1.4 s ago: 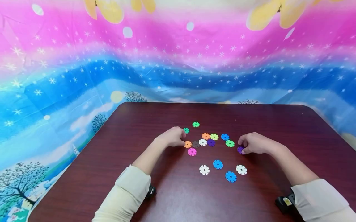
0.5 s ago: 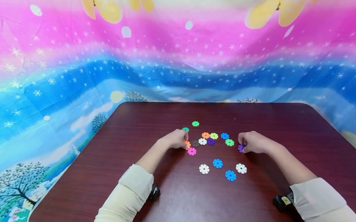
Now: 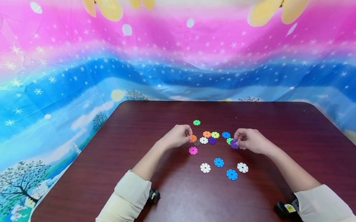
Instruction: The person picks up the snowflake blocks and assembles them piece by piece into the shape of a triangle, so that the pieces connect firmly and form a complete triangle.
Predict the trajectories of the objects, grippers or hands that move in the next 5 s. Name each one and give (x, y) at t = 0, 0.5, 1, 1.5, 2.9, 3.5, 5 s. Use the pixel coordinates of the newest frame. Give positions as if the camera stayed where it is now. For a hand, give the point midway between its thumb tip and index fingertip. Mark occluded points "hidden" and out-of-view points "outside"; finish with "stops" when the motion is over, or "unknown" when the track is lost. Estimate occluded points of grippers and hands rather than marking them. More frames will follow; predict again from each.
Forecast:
orange snowflake block: (192, 139) (202, 139) (208, 141) (209, 141) (202, 136) (202, 136) (206, 142)
purple snowflake block: (235, 144) (222, 141) (217, 141) (216, 140) (210, 137) (209, 137) (213, 143)
white snowflake block: (243, 167) (243, 167) (243, 167) (243, 167) (243, 167) (242, 167) (224, 145)
left hand: (193, 139) (203, 141) (209, 142) (210, 143) (203, 139) (202, 139) (207, 145)
right hand: (239, 142) (227, 141) (222, 140) (220, 139) (238, 167) (244, 170) (229, 147)

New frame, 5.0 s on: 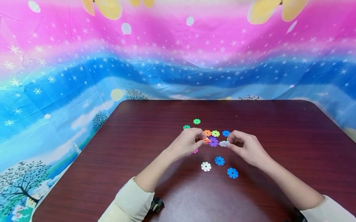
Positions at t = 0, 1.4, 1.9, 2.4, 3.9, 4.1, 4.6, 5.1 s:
orange snowflake block: (206, 141) (203, 139) (200, 139) stops
purple snowflake block: (214, 142) (210, 141) (207, 140) stops
white snowflake block: (224, 144) (218, 141) (214, 140) stops
light green snowflake block: (231, 140) (231, 140) (231, 140) (231, 140) (228, 138) (226, 139) (223, 139) (223, 140)
left hand: (208, 143) (204, 142) (201, 141) stops
right hand: (230, 145) (230, 135) (233, 139) (234, 141) (232, 138) (230, 139) (227, 138) (226, 139)

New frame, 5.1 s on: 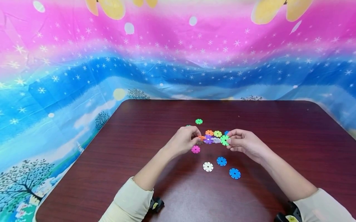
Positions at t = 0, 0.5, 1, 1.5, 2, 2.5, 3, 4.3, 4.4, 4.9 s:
orange snowflake block: (201, 138) (202, 138) (201, 136) (201, 137) (201, 136) (198, 133) (194, 133) (195, 134) (195, 135) (196, 137)
purple snowflake block: (209, 139) (209, 140) (207, 138) (208, 138) (208, 137) (205, 134) (201, 133) (201, 135) (201, 135) (204, 138)
white snowflake block: (216, 140) (216, 140) (215, 137) (215, 137) (216, 137) (212, 134) (208, 133) (209, 135) (209, 135) (210, 139)
light green snowflake block: (225, 141) (225, 141) (223, 138) (223, 138) (223, 138) (219, 134) (216, 133) (216, 135) (216, 135) (219, 140)
blue snowflake block: (235, 174) (235, 174) (235, 174) (235, 174) (235, 174) (235, 174) (235, 174) (234, 166) (233, 161) (231, 144)
left hand: (202, 140) (203, 141) (202, 139) (202, 139) (202, 138) (198, 136) (195, 134) (195, 136) stops
right hand: (229, 139) (228, 140) (226, 137) (226, 137) (228, 134) (230, 154) (235, 174) (238, 165) (238, 161) (237, 146)

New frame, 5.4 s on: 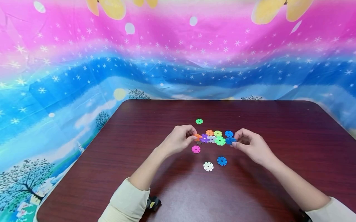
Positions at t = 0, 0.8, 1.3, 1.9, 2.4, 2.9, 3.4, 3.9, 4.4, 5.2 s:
orange snowflake block: (198, 137) (198, 137) (198, 138) (198, 139) (198, 136) (190, 133) stops
purple snowflake block: (205, 138) (205, 138) (204, 140) (205, 141) (204, 137) (198, 133) stops
white snowflake block: (212, 139) (212, 139) (211, 142) (213, 142) (212, 138) (205, 134) stops
light green snowflake block: (220, 141) (221, 140) (219, 144) (220, 145) (220, 140) (212, 135) (212, 133) stops
blue snowflake block: (230, 141) (229, 141) (227, 145) (228, 145) (228, 140) (220, 135) (220, 133) stops
left hand: (198, 139) (199, 139) (198, 139) (200, 140) (199, 137) (192, 134) stops
right hand: (235, 143) (234, 143) (233, 146) (233, 148) (233, 142) (233, 133) stops

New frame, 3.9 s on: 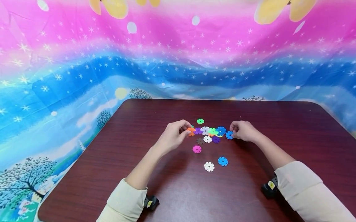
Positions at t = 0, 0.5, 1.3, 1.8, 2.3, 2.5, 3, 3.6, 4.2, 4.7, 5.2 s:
orange snowflake block: (191, 131) (190, 131) (191, 132) (190, 132) (191, 131) (192, 131) (191, 131) (190, 127) (196, 106) (207, 101) (205, 100)
purple snowflake block: (198, 131) (197, 131) (198, 132) (198, 132) (199, 131) (199, 132) (198, 131) (197, 129) (201, 112) (209, 109) (207, 109)
white snowflake block: (205, 131) (204, 130) (205, 132) (204, 132) (206, 131) (206, 132) (205, 131) (204, 131) (206, 118) (211, 117) (210, 116)
light green snowflake block: (212, 131) (211, 131) (212, 132) (212, 134) (213, 132) (213, 133) (212, 133) (211, 133) (210, 124) stops
blue snowflake block: (221, 131) (220, 130) (220, 132) (219, 134) (220, 133) (221, 133) (219, 133) (218, 135) (215, 131) stops
blue snowflake block: (230, 135) (230, 132) (230, 133) (228, 134) (227, 135) (227, 135) (226, 134) (226, 138) (219, 137) (214, 140) (213, 141)
left hand: (193, 132) (192, 132) (193, 133) (192, 133) (193, 133) (193, 133) (193, 133) (191, 127) (199, 124) (214, 133) (213, 132)
right hand: (234, 134) (235, 131) (234, 133) (232, 135) (231, 135) (231, 135) (230, 134) (230, 137) (224, 139) (218, 141) (215, 141)

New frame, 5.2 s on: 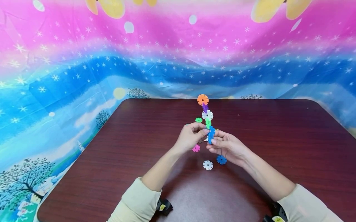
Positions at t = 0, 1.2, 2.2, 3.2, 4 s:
orange snowflake block: (203, 99) (180, 87) (199, 99) (203, 97) (184, 91)
purple snowflake block: (205, 108) (182, 93) (200, 106) (204, 104) (186, 98)
white snowflake block: (207, 115) (185, 99) (202, 112) (204, 111) (187, 106)
light green snowflake block: (209, 123) (189, 106) (202, 120) (205, 119) (188, 114)
blue snowflake block: (211, 131) (193, 113) (204, 127) (206, 127) (190, 121)
blue snowflake block: (210, 140) (208, 152) (212, 126) (214, 127) (197, 120)
left hand: (211, 131) (197, 114) (204, 127) (206, 128) (191, 121)
right hand: (213, 139) (213, 151) (216, 127) (216, 132) (222, 161)

